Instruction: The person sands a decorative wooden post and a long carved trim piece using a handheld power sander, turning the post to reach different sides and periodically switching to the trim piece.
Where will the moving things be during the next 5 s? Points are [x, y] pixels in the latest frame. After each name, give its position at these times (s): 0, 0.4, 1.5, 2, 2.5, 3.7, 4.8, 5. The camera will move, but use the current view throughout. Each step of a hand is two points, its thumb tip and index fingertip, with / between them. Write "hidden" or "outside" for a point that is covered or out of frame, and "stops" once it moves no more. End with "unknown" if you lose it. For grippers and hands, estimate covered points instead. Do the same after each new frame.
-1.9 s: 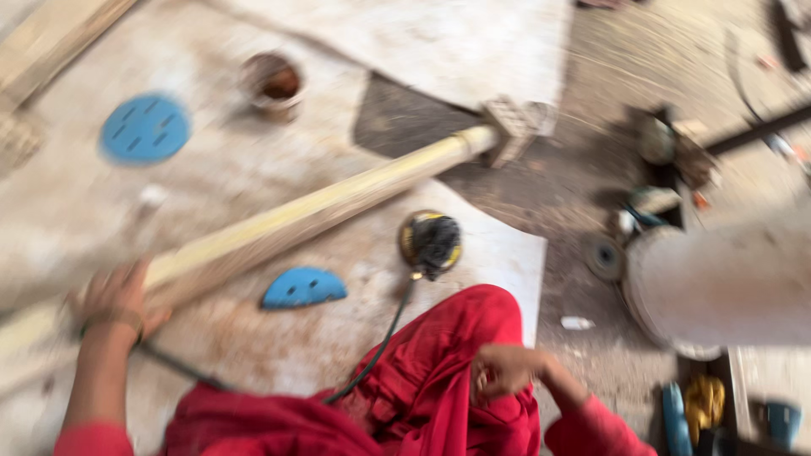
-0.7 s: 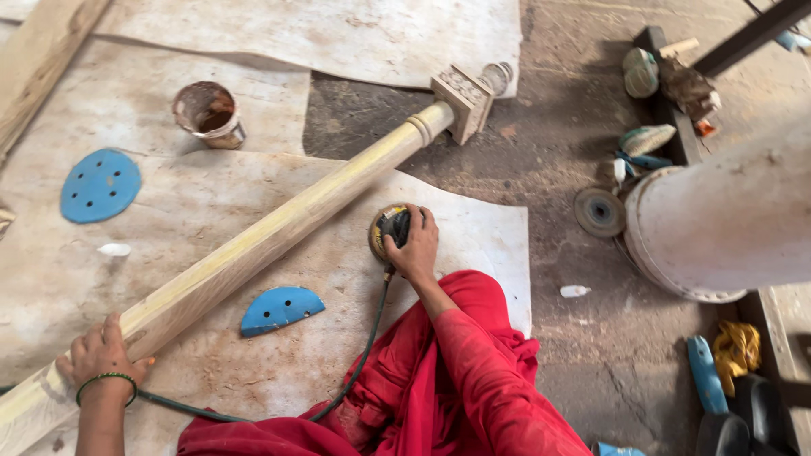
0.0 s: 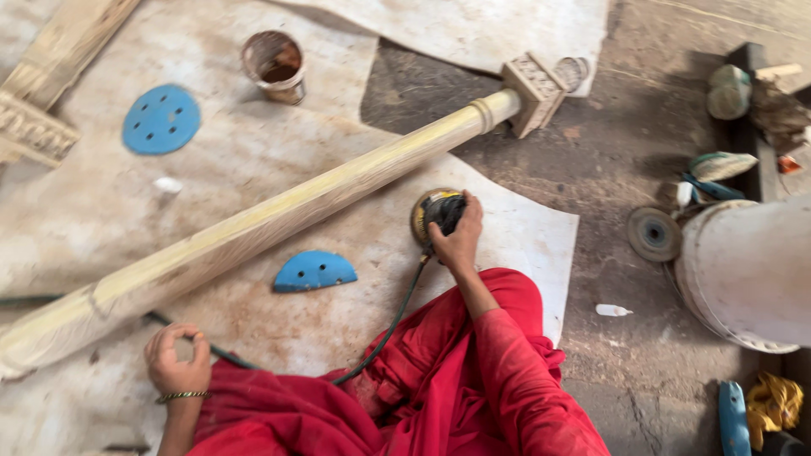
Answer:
long turned wooden post with carved block: [222, 247] [222, 247] [222, 247] [188, 272] [208, 267] [215, 256] [212, 266] [214, 266]
black and yellow power sander: [441, 217] [439, 217] [431, 234] stops
left hand: [199, 333]/[193, 333] [187, 342]/[184, 340] [251, 399]/[250, 392] [248, 406]/[247, 404] [255, 409]/[256, 405] [244, 405]/[249, 400] [168, 317]/[149, 263] [166, 320]/[146, 266]
right hand: [433, 224]/[468, 191] [427, 228]/[452, 189] [212, 315]/[198, 260] [188, 327]/[130, 309] [226, 295]/[176, 261] [280, 260]/[251, 211] [288, 257]/[268, 216] [325, 264]/[286, 229]

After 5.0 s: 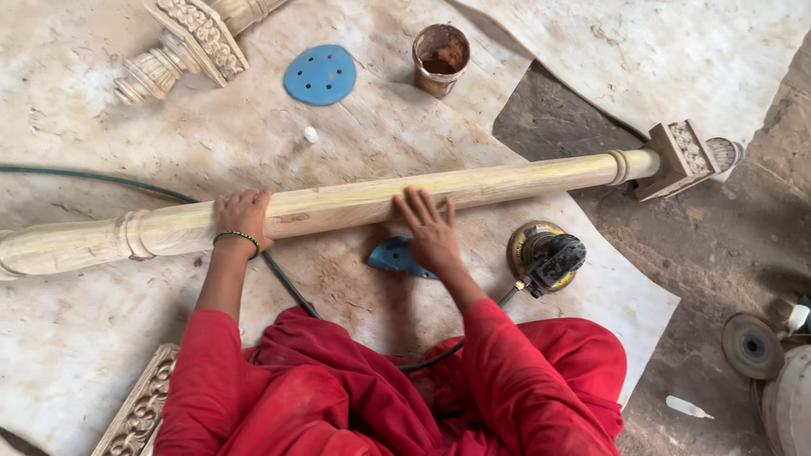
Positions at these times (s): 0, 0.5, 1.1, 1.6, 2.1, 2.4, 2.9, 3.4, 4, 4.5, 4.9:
long turned wooden post with carved block: [329, 208] [322, 210] [341, 218] [337, 223] [331, 210] [328, 211] [328, 204] [322, 202] [330, 202] [343, 233] [345, 232]
left hand: [268, 242]/[268, 190] [259, 250]/[256, 195] [273, 254]/[265, 206] [269, 266]/[259, 214] [258, 280]/[258, 234] [258, 290]/[260, 252] [271, 299]/[266, 269] [276, 290]/[278, 284] [247, 296]/[245, 296] [97, 327]/[98, 325] [144, 337]/[140, 335]
right hand: [418, 238]/[398, 194] [513, 200]/[521, 158] [426, 227]/[416, 182] [403, 242]/[394, 192] [400, 215]/[394, 180] [401, 215]/[393, 177] [397, 211]/[393, 171] [365, 233]/[336, 174] [334, 229]/[304, 188] [348, 255]/[321, 214] [348, 252]/[327, 215]

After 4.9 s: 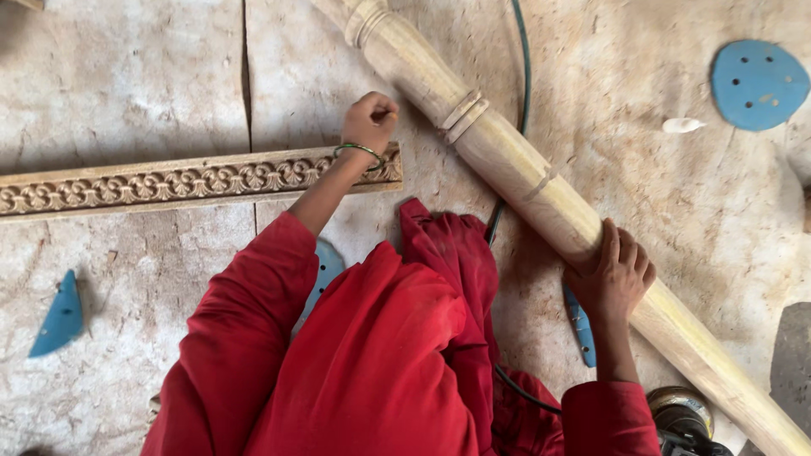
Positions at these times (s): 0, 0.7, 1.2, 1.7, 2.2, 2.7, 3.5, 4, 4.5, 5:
long turned wooden post with carved block: [589, 247] [605, 231] [601, 231] [595, 231] [593, 232] [588, 224] [590, 229] [600, 231] [588, 232] [599, 243]
left hand: [391, 114]/[392, 110] [413, 128]/[413, 114] [451, 135]/[494, 114] [441, 132]/[481, 96] [452, 133]/[461, 96] [430, 125]/[430, 120] [417, 135]/[415, 125] [461, 86]/[484, 66] [453, 96]/[466, 97] [457, 104]/[470, 90]
right hand: [567, 260]/[603, 222] [584, 250]/[611, 196] [582, 261]/[609, 199] [580, 262]/[602, 203] [578, 263]/[602, 207] [566, 251]/[598, 199] [561, 250]/[603, 201] [577, 254]/[613, 201] [571, 258]/[604, 204] [576, 262]/[622, 226]

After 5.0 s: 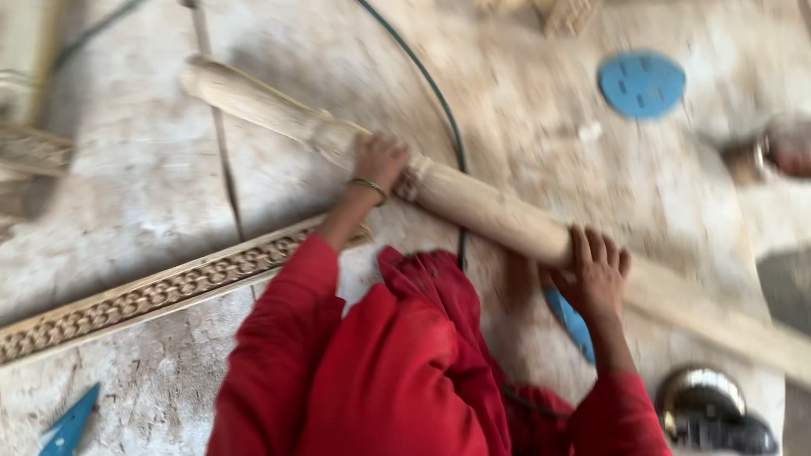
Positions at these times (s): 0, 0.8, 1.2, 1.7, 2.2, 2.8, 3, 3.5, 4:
long turned wooden post with carved block: [564, 247] [559, 242] [559, 242] [572, 248] [575, 250] [565, 239] [573, 256] [599, 266] [615, 268]
left hand: [398, 164]/[406, 149] [383, 188]/[397, 141] [386, 190]/[397, 142] [393, 190]/[400, 143] [395, 191]/[403, 145] [389, 185]/[403, 143] [389, 176]/[406, 148] [427, 181]/[435, 162] [385, 203]/[409, 169]
right hand: [550, 271]/[577, 226] [436, 270]/[430, 262] [447, 272]/[437, 266] [450, 273]/[449, 263] [509, 278]/[511, 267] [617, 251]/[685, 221] [646, 273]/[734, 257] [657, 352]/[695, 349] [643, 299]/[690, 325]

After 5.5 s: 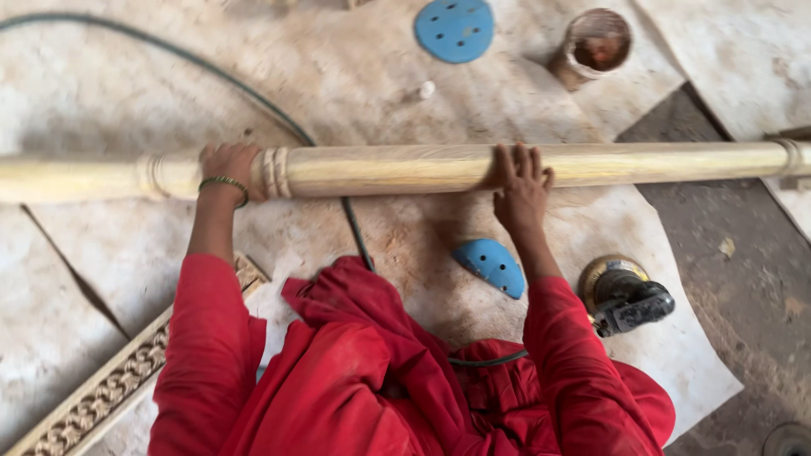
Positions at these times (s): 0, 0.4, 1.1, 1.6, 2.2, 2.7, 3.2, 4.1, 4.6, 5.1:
black and yellow power sander: [623, 296] [623, 296] [623, 296] [623, 296] [623, 296] [623, 296] [624, 273] [635, 270] [546, 159] [411, 175]
folded blue sanding disc: [490, 266] [490, 266] [490, 266] [490, 266] [490, 266] [470, 253] [468, 272] stops
left hand: [260, 197]/[259, 155] [266, 205]/[258, 160] [268, 212]/[255, 167] [271, 205]/[256, 162] [275, 191]/[267, 164] [283, 216]/[268, 181] [289, 218]/[271, 184] [288, 215]/[276, 184] [282, 212]/[277, 179] [285, 205]/[277, 183]
right hand: [500, 193]/[501, 143] [451, 200]/[493, 143] [401, 217]/[401, 170] [481, 199]/[528, 156] [493, 281]/[511, 242] [473, 269]/[480, 233] [617, 250]/[678, 240] [642, 260]/[680, 271] [540, 162]/[568, 140] [400, 172]/[415, 139]

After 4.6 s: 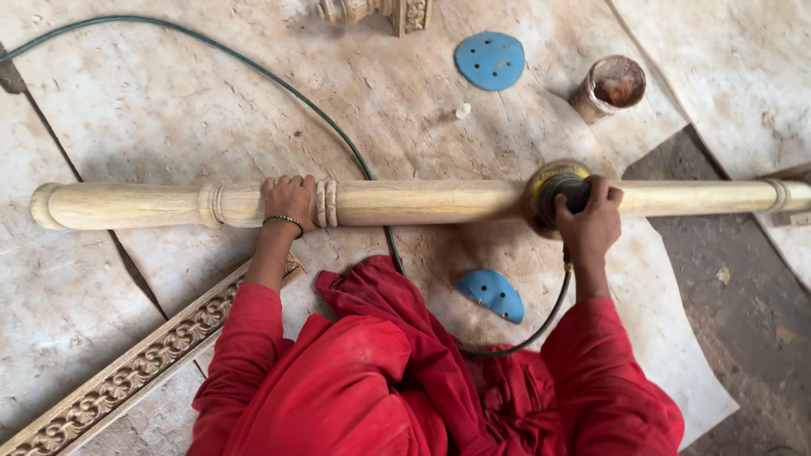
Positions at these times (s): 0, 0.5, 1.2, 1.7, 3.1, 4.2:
long turned wooden post with carved block: [488, 200] [487, 206] [487, 213] [468, 196] [503, 208] [468, 201]
black and yellow power sander: [563, 198] [441, 197] [434, 207] [493, 192] [484, 197] [471, 201]
left hand: [309, 219]/[309, 186] [313, 213]/[309, 190] [314, 228]/[314, 175] [378, 205]/[382, 183] [345, 243]/[330, 178] [330, 235]/[303, 167]
right hand: [559, 199]/[587, 183] [435, 193]/[453, 165] [428, 205]/[447, 174] [484, 193]/[508, 169] [479, 187]/[494, 164] [465, 195]/[488, 169]

